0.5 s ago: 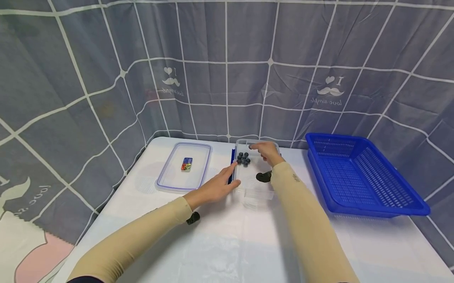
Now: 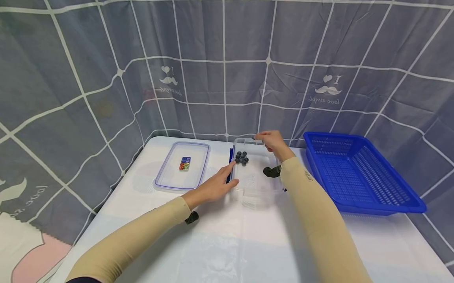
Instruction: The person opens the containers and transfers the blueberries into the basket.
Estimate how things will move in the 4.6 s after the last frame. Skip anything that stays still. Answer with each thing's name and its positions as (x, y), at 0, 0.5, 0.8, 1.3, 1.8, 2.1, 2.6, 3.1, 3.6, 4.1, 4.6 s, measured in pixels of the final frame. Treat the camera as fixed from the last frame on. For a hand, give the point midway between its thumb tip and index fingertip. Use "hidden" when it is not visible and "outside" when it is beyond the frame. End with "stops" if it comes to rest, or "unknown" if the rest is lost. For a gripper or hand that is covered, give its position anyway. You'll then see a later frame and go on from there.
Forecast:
blueberry: (254, 138) (278, 129) (298, 131) (324, 143) (332, 158) (334, 160) (325, 171) hidden hidden hidden hidden
right hand: (253, 136) (277, 128) (299, 130) (322, 143) (339, 159) (339, 161) (334, 159) (317, 144) (298, 137) (278, 135) (259, 136)

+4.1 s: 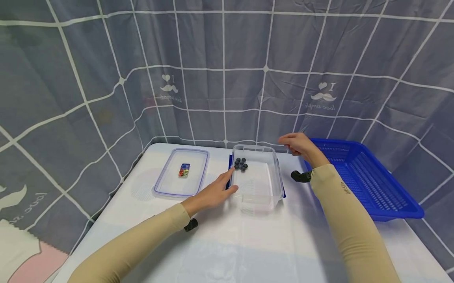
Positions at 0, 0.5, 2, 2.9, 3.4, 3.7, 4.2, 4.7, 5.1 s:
blueberry: (245, 166) (245, 166) (245, 166) (245, 165) (245, 165) (246, 164) (245, 158) (244, 153) (248, 149)
right hand: (276, 141) (257, 141) (243, 161) (243, 166) (244, 166) (243, 164) (243, 158) (242, 152) (246, 149)

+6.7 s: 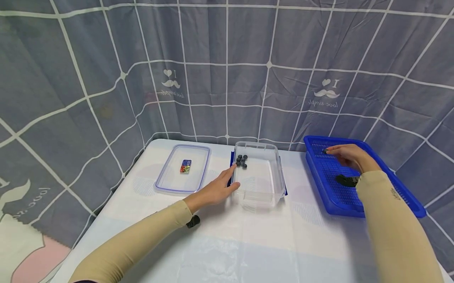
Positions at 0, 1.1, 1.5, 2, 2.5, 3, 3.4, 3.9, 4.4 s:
blueberry: (325, 151) hidden hidden hidden hidden (328, 174) stops
right hand: (324, 151) (326, 156) (315, 148) (294, 142) (278, 142) (261, 143) (252, 145) (248, 149) (245, 154)

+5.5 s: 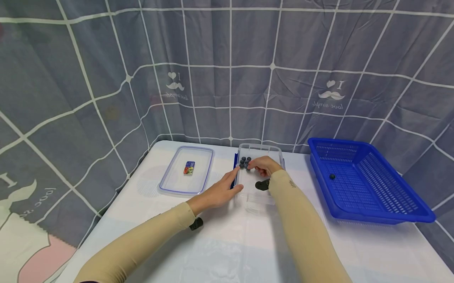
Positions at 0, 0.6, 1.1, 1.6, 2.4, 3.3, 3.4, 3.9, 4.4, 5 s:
blueberry: (248, 167) (249, 168) (248, 169) (250, 163) (260, 145) (296, 139) (303, 140) (325, 152) (334, 165) (365, 207)
right hand: (245, 167) (246, 169) (247, 169) (249, 163) (258, 146) (296, 141) (301, 141) (322, 152) (338, 165) (342, 170)

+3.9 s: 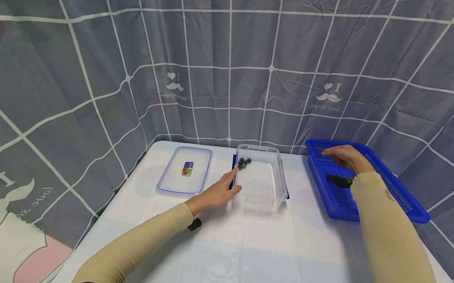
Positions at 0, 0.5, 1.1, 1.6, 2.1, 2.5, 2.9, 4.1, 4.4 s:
blueberry: (323, 153) (332, 166) (362, 207) stops
right hand: (320, 153) (335, 166) (340, 171) (322, 160) (299, 146) (284, 145) (268, 148) (245, 157) (244, 160)

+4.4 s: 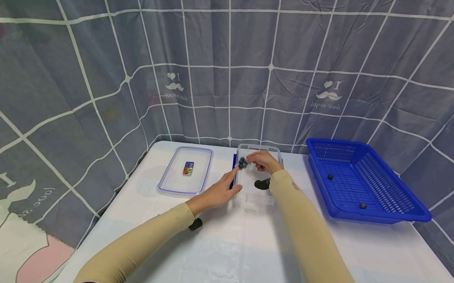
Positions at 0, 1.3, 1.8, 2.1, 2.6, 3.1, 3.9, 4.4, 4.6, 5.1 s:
blueberry: (244, 165) (245, 165) (245, 165) (245, 165) (246, 163) (248, 156) (258, 142) (275, 139) (284, 138) (308, 142)
right hand: (244, 160) (243, 166) (243, 165) (243, 165) (244, 163) (246, 155) (257, 142) (274, 139) (283, 139) (308, 142)

